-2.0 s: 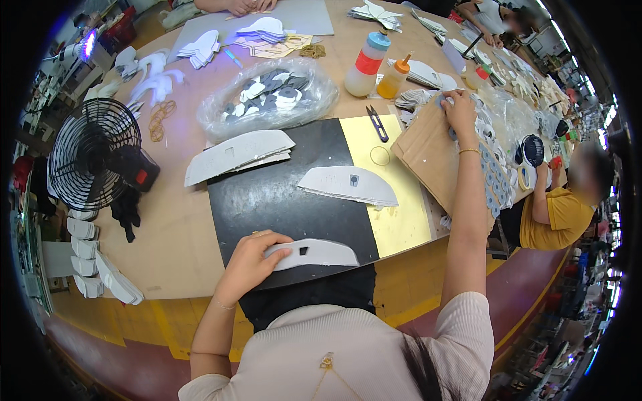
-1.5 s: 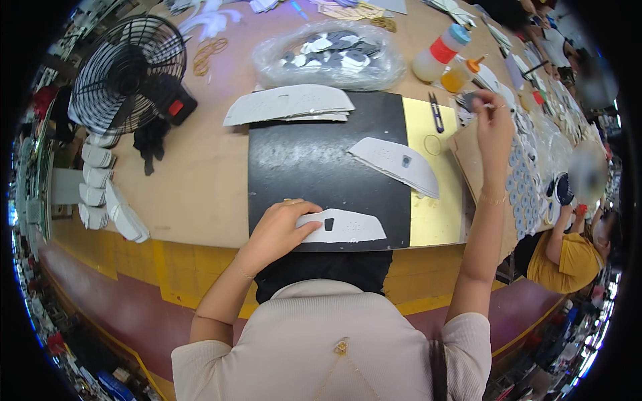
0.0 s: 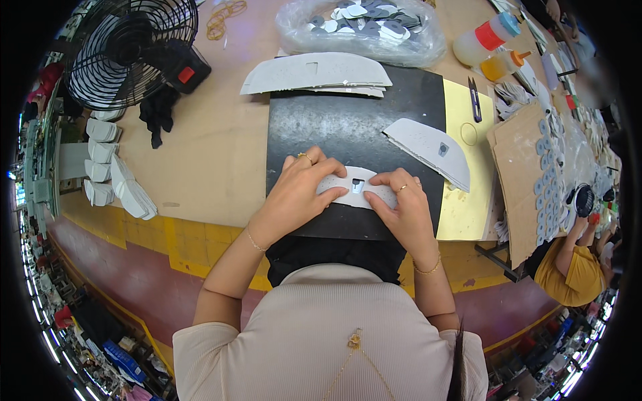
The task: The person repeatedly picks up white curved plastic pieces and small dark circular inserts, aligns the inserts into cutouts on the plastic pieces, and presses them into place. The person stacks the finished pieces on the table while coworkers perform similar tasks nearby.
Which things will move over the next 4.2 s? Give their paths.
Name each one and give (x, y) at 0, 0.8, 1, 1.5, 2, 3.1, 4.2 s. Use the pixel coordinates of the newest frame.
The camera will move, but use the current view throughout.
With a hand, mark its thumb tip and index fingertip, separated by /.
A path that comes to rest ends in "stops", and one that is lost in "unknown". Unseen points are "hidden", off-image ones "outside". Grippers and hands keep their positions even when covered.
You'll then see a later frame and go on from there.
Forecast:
left hand: (343, 193)/(339, 177) (343, 192)/(340, 177) (343, 192)/(340, 177) (343, 191)/(340, 176) (342, 190)/(343, 175) (350, 172)/(341, 168) (333, 209)/(346, 183)
right hand: (369, 195)/(375, 184) (368, 195)/(375, 184) (366, 194)/(374, 184) (367, 193)/(373, 183) (367, 193)/(372, 182) (371, 205)/(361, 188) (360, 217)/(363, 186)

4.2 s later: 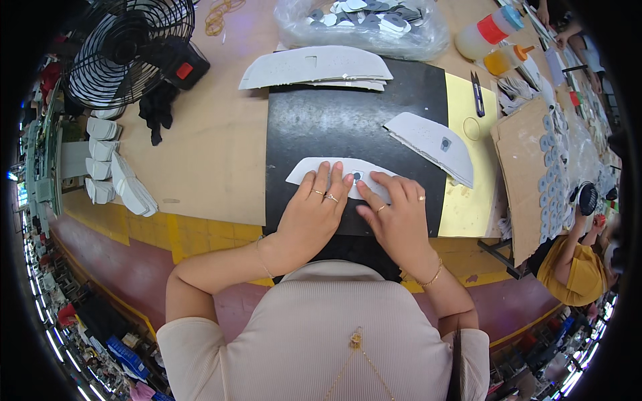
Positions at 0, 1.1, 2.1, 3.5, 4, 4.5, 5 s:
white curved piece with cutout: (349, 178) (433, 141) stops
white curved piece with cutout: (315, 65) (325, 62) (290, 87) (360, 218) (362, 222) (352, 208) (357, 196)
small gray insert with dark circle: (357, 177) (445, 142) stops
small gray insert with dark circle: hidden (551, 125) (546, 122) (358, 188) stops
left hand: (334, 204)/(346, 178) (292, 66)/(282, 49) (266, 92)/(262, 80) (346, 216)/(342, 208) (347, 219)/(342, 215) (335, 200)/(333, 191) (343, 199)/(338, 181)
right hand: (361, 213)/(363, 181) (496, 139)/(499, 130) (540, 116)/(546, 119) (381, 223)/(384, 218) (385, 219)/(387, 215) (385, 206)/(386, 201) (371, 202)/(382, 192)

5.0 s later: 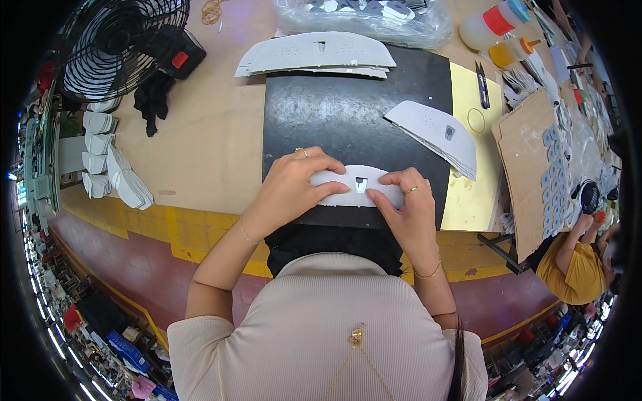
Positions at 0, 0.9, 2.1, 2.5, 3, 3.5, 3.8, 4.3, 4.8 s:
white curved piece with cutout: (357, 186) (356, 186) (357, 182) (357, 182) (353, 181) (353, 181) (353, 181) (348, 179) (399, 149)
small gray insert with dark circle: (361, 184) (361, 184) (358, 180) (358, 180) (359, 180) (360, 180) (359, 181) (361, 181) (414, 153)
left hand: (343, 189)/(338, 171) (343, 187)/(338, 170) (339, 188)/(342, 174) (336, 196)/(349, 172) (333, 208)/(348, 178) (331, 214)/(348, 190) (325, 205)/(347, 190) (297, 53)/(292, 35) (312, 49)/(302, 35)
right hand: (372, 192)/(384, 183) (370, 194)/(382, 186) (371, 191)/(378, 179) (373, 190)/(374, 175) (384, 213)/(368, 187) (389, 208)/(366, 180) (384, 197)/(370, 168) (366, 193)/(378, 161) (426, 149)/(424, 141)

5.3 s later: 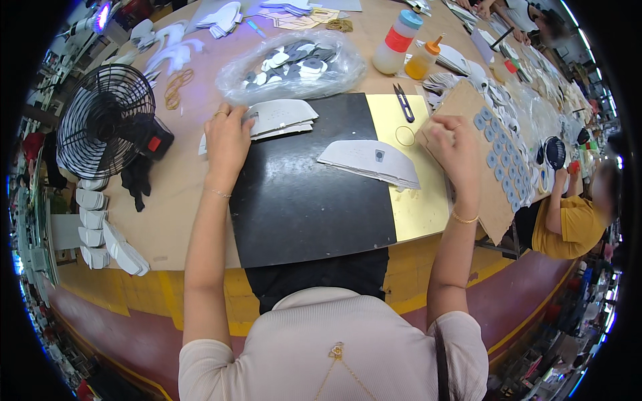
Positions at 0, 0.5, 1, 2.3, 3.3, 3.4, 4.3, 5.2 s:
white curved piece with cutout: (263, 117) (267, 115) (251, 119) (311, 253) (311, 253) (309, 252) (310, 244) (300, 215)
small gray insert with dark circle: hidden (493, 121) (487, 116) (300, 213) (305, 210) (304, 211) (307, 212) (309, 215)
left hand: (250, 121)/(244, 109) (246, 121)/(241, 110) (246, 121)/(245, 114) (306, 248)/(310, 241) (301, 255)/(297, 253) (302, 254)/(297, 252) (303, 244)/(298, 242) (299, 227)/(290, 220)
right hand: (434, 130)/(435, 119) (491, 119)/(495, 114) (488, 110)/(491, 111) (337, 251)/(323, 245) (334, 251)/(326, 244) (334, 250)/(326, 244) (336, 244)/(329, 237) (319, 221)/(322, 209)

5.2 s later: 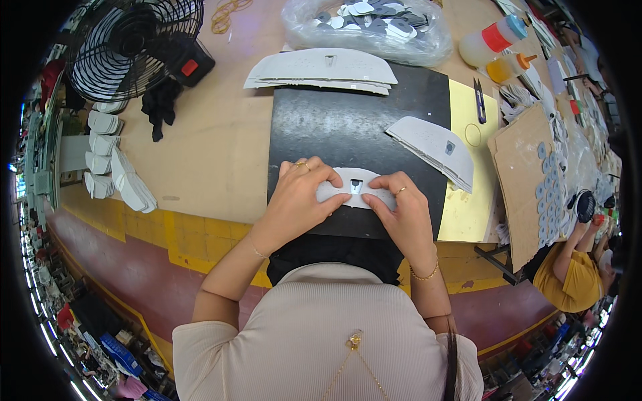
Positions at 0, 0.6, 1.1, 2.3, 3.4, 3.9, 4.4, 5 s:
white curved piece with cutout: (355, 187) (354, 187) (354, 186) (354, 187) (355, 186) (353, 185) (344, 181) (352, 182)
left hand: (342, 197)/(334, 187) (343, 197)/(333, 187) (343, 197)/(334, 187) (343, 196)/(333, 187) (342, 182)/(335, 181) (334, 194)/(338, 182) (346, 204)/(349, 179) (345, 217)/(352, 188)
right hand: (367, 196)/(374, 185) (366, 195)/(374, 185) (366, 195)/(374, 184) (365, 193)/(374, 183) (372, 197)/(372, 178) (378, 208)/(365, 184) (379, 201)/(361, 172) (384, 214)/(364, 190)

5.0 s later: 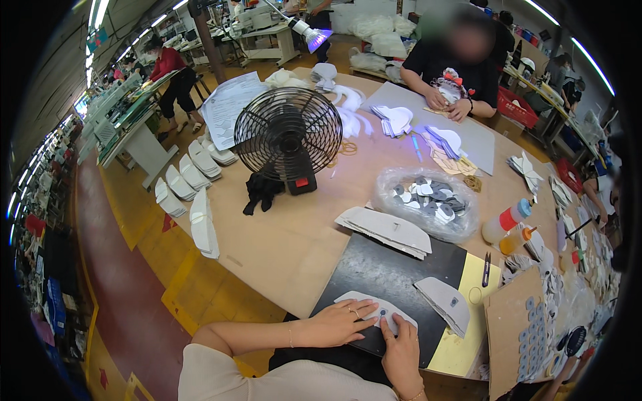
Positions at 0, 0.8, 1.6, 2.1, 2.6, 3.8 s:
white curved piece with cutout: (377, 312) (378, 312) (437, 295) (443, 298) stops
small gray insert with dark circle: (382, 312) (384, 315) (442, 297) (450, 300) stops
small gray insert with dark circle: (530, 303) (530, 303) (530, 303) (530, 303) (530, 303) (418, 311)
left hand: (361, 336)/(374, 317) (387, 272)/(393, 259) (379, 264)/(383, 253) (375, 263)/(380, 252) (420, 307)/(449, 275) (379, 223)/(378, 216)
right hand: (392, 341)/(384, 320) (385, 325)/(400, 311) (455, 301)/(456, 297) (462, 304)/(463, 298) (488, 304)/(493, 296) (424, 311)/(428, 304)

